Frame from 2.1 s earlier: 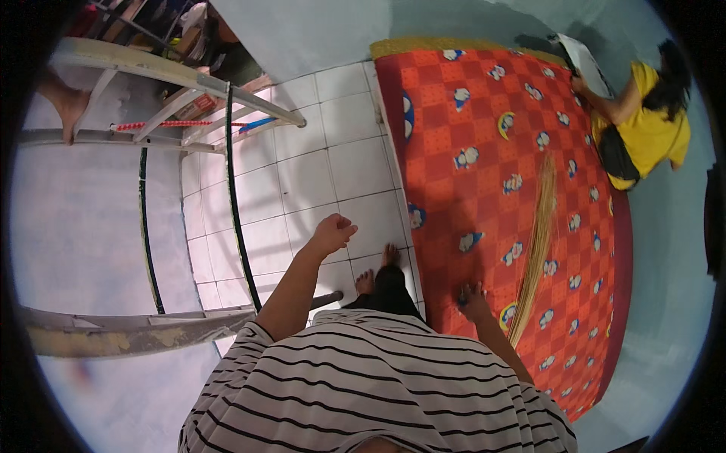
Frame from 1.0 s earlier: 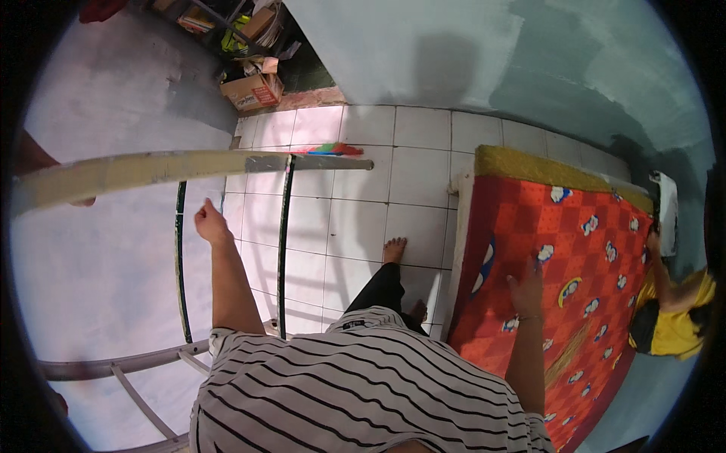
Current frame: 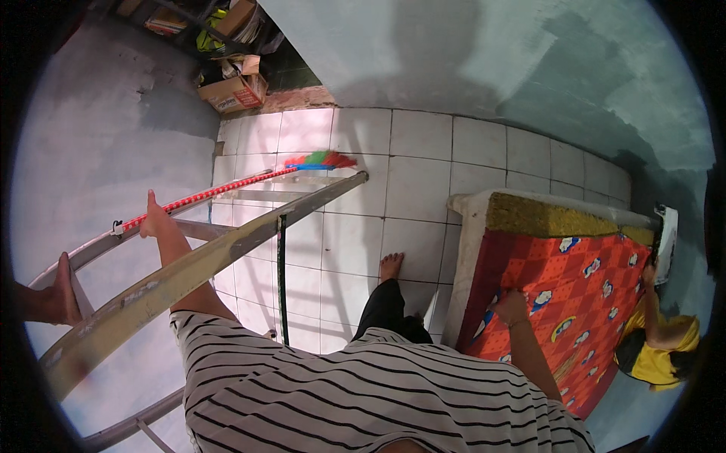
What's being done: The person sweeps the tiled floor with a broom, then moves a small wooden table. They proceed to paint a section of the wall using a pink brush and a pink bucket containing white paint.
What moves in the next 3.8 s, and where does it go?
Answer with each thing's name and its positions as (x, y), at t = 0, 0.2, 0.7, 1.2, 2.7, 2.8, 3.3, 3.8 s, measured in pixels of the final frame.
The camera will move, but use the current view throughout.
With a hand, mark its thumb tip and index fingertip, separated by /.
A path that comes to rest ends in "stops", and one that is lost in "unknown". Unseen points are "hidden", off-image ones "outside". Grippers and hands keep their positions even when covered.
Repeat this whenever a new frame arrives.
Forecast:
broom with red patterned handle and multicolored bristles: (236, 185) (238, 181) (270, 149) (335, 182) (413, 415) (410, 425) outside (319, 450)
left hand: (150, 194)/(151, 221) (148, 192)/(147, 209) (215, 153)/(223, 142) (242, 209)/(283, 161) (433, 290)/(435, 280) (447, 301)/(451, 291) (457, 361)/(466, 355) (442, 413)/(450, 406)
right hand: (489, 311)/(506, 288) (487, 308)/(507, 288) (470, 267)/(478, 246) (290, 208)/(288, 183) outside outside outside outside

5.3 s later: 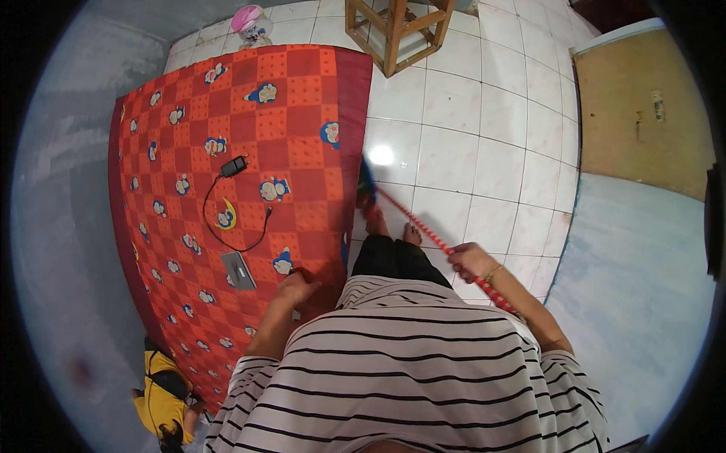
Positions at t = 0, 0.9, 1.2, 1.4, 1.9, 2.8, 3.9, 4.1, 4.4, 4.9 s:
broom with red patterned handle and multicolored bristles: (425, 230) (492, 167) (542, 145) (527, 128) (532, 91) (540, 95) (536, 82) (535, 81) (533, 83) (529, 74)
small wooden table: (397, 28) (397, 28) (397, 28) (397, 28) (397, 28) outside outside outside outside outside
left hand: (319, 285)/(302, 277) (333, 265)/(320, 265) (364, 216)/(351, 219) (372, 161)/(362, 167) outside/(385, 4) outside outside outside outside outside
right hand: (452, 262)/(449, 262) (516, 194)/(517, 196) (578, 193)/(575, 193) (565, 176)/(561, 175) (574, 143)/(575, 147) (566, 138)/(574, 145) (546, 113)/(555, 113) (545, 112)/(553, 112) (542, 113)/(550, 113) (543, 106)/(552, 107)

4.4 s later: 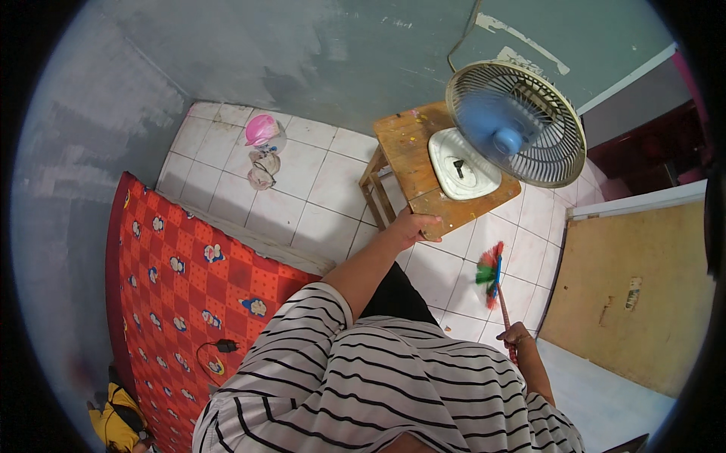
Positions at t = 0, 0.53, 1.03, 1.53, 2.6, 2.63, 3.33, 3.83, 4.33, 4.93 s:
broom with red patterned handle and multicolored bristles: (504, 308) (502, 305) (504, 302) (502, 307) (345, 225) (335, 222) (192, 167) (198, 155) (181, 129) (144, 110)
small wooden table: (422, 176) (438, 178) (443, 177) (436, 180) (346, 157) stops
electric fan with blue blades: (506, 136) (530, 142) (533, 136) (523, 138) (515, 138) stops
left hand: (439, 219)/(439, 205) (461, 224)/(457, 208) (467, 221)/(462, 204) (458, 225)/(455, 210) (239, 255)/(246, 256) (240, 256)/(248, 256) (246, 262)/(265, 268) (244, 263)/(264, 269) (242, 255)/(253, 268) (128, 218)/(131, 220)
right hand: (498, 340)/(505, 341) (499, 338)/(507, 342) (514, 342)/(519, 344) (532, 347)/(538, 347) (409, 254)/(411, 247) (398, 248)/(400, 242) (207, 155)/(213, 152) (211, 138)/(217, 140) (196, 104)/(200, 102) (154, 86)/(157, 86)

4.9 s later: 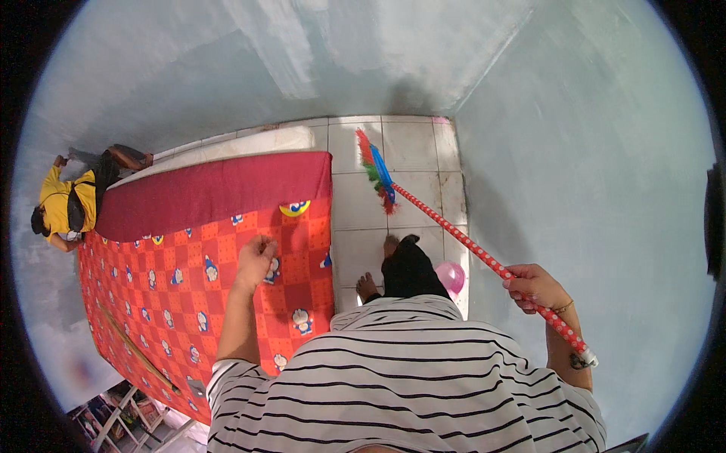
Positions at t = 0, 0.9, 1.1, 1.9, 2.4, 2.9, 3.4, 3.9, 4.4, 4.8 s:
broom with red patterned handle and multicolored bristles: (459, 236) (302, 98) (247, 118) (387, 106) (457, 176) (462, 184) (459, 147) (442, 143) (437, 161) (441, 166)
left hand: (275, 247)/(276, 248) (304, 144)/(292, 141) (305, 145)/(294, 141) (304, 147)/(292, 143) (296, 153)/(287, 145) (346, 137)/(344, 128) (332, 108)/(328, 104) (350, 107)/(345, 106) (353, 101)/(347, 101) (366, 93)/(362, 94)
right hand: (505, 287)/(503, 285) (323, 100)/(331, 103) (254, 119)/(261, 118) (427, 109)/(429, 113) (486, 199)/(483, 206) (475, 220)/(475, 227) (455, 170)/(454, 177) (430, 176)/(425, 181) (419, 199)/(411, 204) (428, 186)/(424, 188)

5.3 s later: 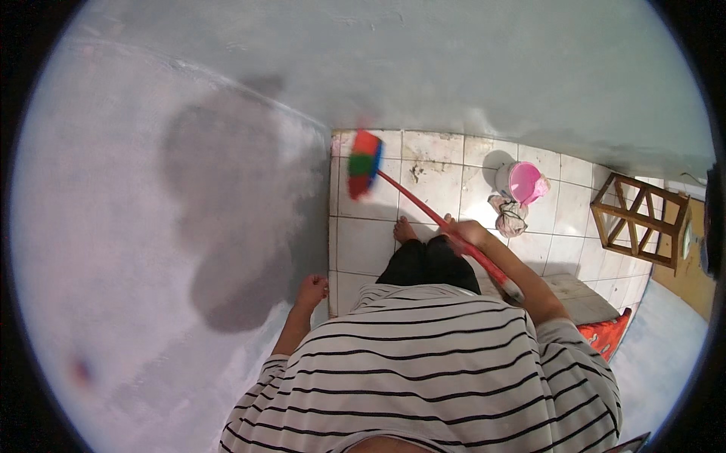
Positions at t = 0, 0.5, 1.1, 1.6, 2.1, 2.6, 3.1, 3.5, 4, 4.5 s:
broom with red patterned handle and multicolored bristles: (424, 208) (411, 201) (410, 201) (437, 238) (486, 242) (460, 270) (453, 271) (427, 241) (456, 242) (457, 266)
left hand: (327, 280)/(327, 281) (330, 278)/(329, 279) (335, 274)/(333, 273) (314, 234)/(312, 235) (313, 215)/(310, 216) (309, 213)/(308, 214) (318, 207)/(317, 207) (320, 207)/(319, 206) (318, 216)/(316, 216) (326, 208)/(323, 209)
right hand: (445, 231)/(447, 239) (430, 227)/(434, 235) (428, 223)/(435, 234) (453, 277)/(455, 289) (487, 295)/(480, 300) (466, 317)/(456, 312) (450, 305)/(445, 311) (430, 277)/(428, 286) (450, 292)/(447, 301) (448, 331)/(440, 337)

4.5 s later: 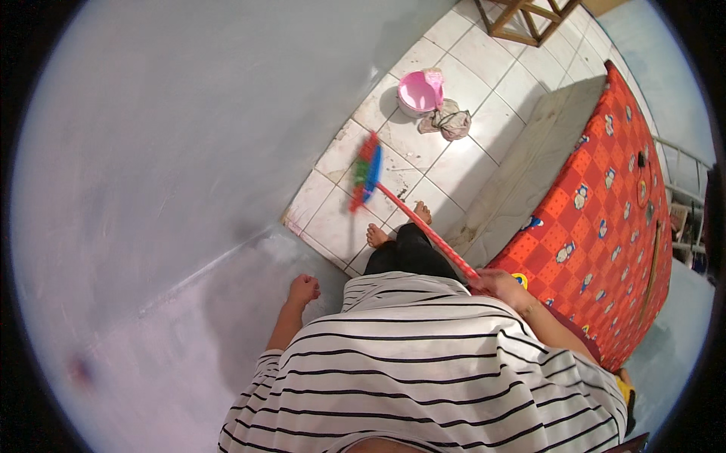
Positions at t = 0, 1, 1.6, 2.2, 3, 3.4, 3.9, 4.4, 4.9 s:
broom with red patterned handle and multicolored bristles: (422, 224) (457, 205) (425, 234) (409, 238) (426, 230) (474, 210) (475, 200) (501, 167) (449, 241)
dirty beige rag: (448, 120) (448, 120) (448, 120) (452, 120) (458, 129) (425, 127) (367, 128) (381, 154) (368, 141)
left hand: (315, 279)/(315, 281) (341, 221)/(337, 224) (428, 154)/(425, 153) (444, 135)/(437, 124) (447, 146)/(449, 146) (373, 118)/(375, 124) (346, 154)/(345, 161) (341, 157)/(338, 164) (341, 157)/(338, 163)
right hand: (470, 275)/(471, 285) (483, 253)/(484, 259) (441, 327)/(432, 323) (444, 312)/(440, 313) (450, 311)/(448, 316) (490, 280)/(493, 285) (481, 291)/(480, 296) (493, 225)/(493, 229) (448, 305)/(448, 303)

